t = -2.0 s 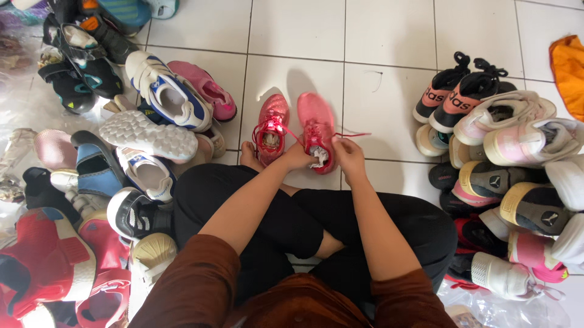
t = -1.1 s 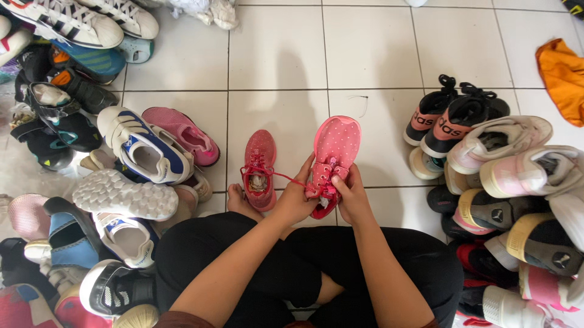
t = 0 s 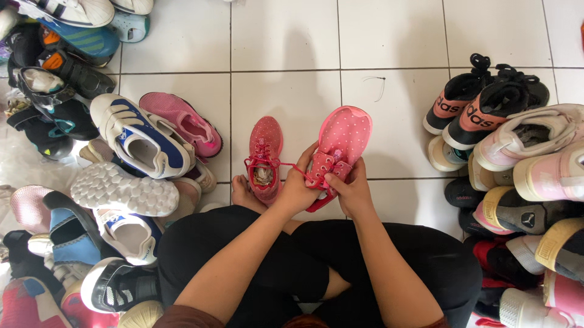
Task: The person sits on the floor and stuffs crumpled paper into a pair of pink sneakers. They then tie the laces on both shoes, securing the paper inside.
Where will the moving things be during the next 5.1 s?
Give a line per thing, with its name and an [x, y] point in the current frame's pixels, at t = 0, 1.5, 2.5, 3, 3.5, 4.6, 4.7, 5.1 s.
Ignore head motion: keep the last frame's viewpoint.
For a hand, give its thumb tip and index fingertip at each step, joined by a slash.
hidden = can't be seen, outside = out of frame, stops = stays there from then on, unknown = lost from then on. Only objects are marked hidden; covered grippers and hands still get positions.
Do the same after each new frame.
pink dotted sneaker with red laces: [338, 155] [318, 170] stops
left hand: [330, 187]/[322, 142] [314, 165]/[307, 157] [308, 165]/[304, 163] [312, 179]/[315, 164] [319, 169]/[320, 159] [321, 161]/[323, 162] [318, 161]/[321, 163] [318, 160]/[317, 162]
right hand: [325, 177]/[346, 153] [346, 169]/[346, 176] [337, 164]/[338, 166] [333, 164]/[334, 166] [332, 162]/[334, 161] [322, 169]/[322, 161] [321, 166]/[320, 159] [325, 161]/[322, 161]

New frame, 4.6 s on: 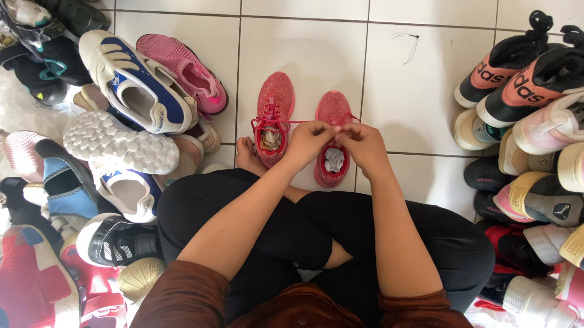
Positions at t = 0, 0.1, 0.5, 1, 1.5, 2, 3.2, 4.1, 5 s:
left hand: [336, 128]/[338, 130] [333, 128]/[336, 131] [332, 127]/[331, 129] [332, 139]/[335, 134] [339, 144]/[336, 140] [328, 137]/[330, 134] [278, 128]/[273, 140] [282, 133]/[280, 113] [320, 150]/[321, 141]
right hand: [336, 138]/[337, 128] [336, 134]/[335, 126] [340, 129]/[337, 128] [350, 125]/[346, 124] [349, 125]/[346, 125] [348, 125]/[344, 125] [354, 122]/[352, 121] [400, 139]/[424, 138] [344, 151]/[343, 142]

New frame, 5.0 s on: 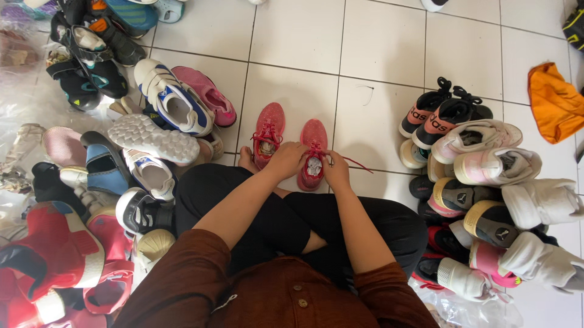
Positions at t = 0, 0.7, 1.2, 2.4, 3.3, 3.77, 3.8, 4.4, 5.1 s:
left hand: [307, 156]/[307, 151] [296, 153]/[293, 153] [300, 161]/[298, 162] [277, 147]/[275, 146] [312, 149]/[314, 149] [309, 153]/[312, 151] [309, 153]/[311, 151] [311, 161]/[313, 150] [313, 159]/[312, 155]
right hand: [323, 158]/[322, 153] [327, 159]/[327, 160] [328, 169]/[327, 172] [340, 156]/[340, 163] [318, 155]/[316, 159] [314, 162]/[318, 152] [315, 162]/[318, 153] [310, 167]/[311, 156] [314, 159]/[314, 157]

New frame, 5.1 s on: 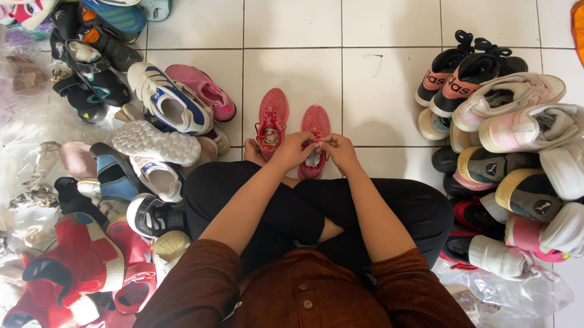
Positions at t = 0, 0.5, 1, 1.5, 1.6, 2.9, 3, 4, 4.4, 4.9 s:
left hand: [316, 143]/[315, 139] [312, 138]/[312, 140] [310, 140]/[311, 140] [315, 150]/[315, 145] [316, 156]/[315, 147] [295, 136]/[290, 137] [292, 138]/[287, 138] [286, 143]/[290, 135] [287, 137]/[289, 136] [282, 138]/[284, 132]
right hand: [317, 143]/[318, 141] [316, 142]/[317, 143] [315, 145]/[317, 144] [318, 142]/[319, 142] [318, 142]/[319, 143] [336, 139]/[338, 141] [337, 141]/[339, 143] [331, 146]/[334, 138] [339, 142]/[338, 141] [341, 141]/[340, 141]

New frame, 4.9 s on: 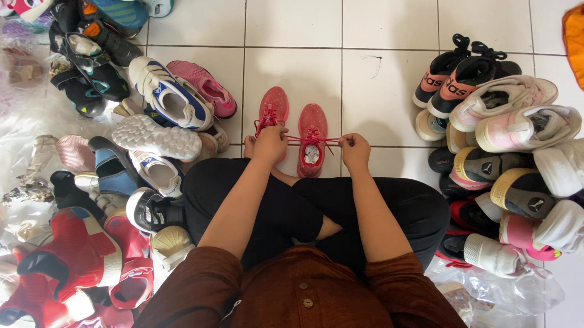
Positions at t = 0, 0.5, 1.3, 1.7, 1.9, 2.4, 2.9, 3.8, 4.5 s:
right hand: [341, 140]/[341, 140] [343, 141]/[341, 140] [346, 139]/[344, 139] [347, 139]/[344, 138] [349, 139]/[346, 138] [350, 139]/[347, 137] [342, 139]/[343, 134] [353, 140]/[351, 139] [354, 134]/[353, 134]

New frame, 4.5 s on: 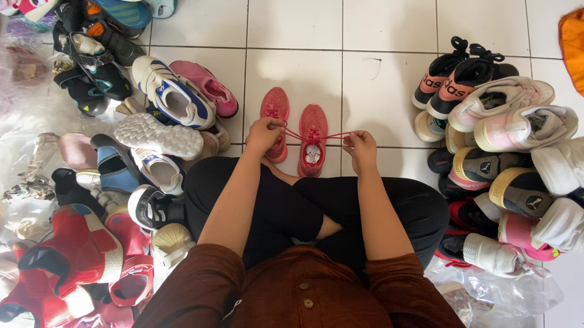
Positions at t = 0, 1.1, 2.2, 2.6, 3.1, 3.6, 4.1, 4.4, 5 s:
left hand: [283, 130]/[282, 125] [307, 119]/[310, 117] [320, 135]/[318, 126] [321, 137]/[318, 133] [312, 131]/[311, 132] [315, 138]/[317, 133] [316, 141]/[313, 139] [317, 147]/[314, 139] [309, 133]/[306, 129]
right hand: [353, 135]/[352, 135] [336, 127]/[333, 126] [318, 139]/[320, 134] [321, 137]/[322, 133] [316, 137]/[318, 135] [319, 134]/[320, 133] [319, 136]/[320, 136] stops

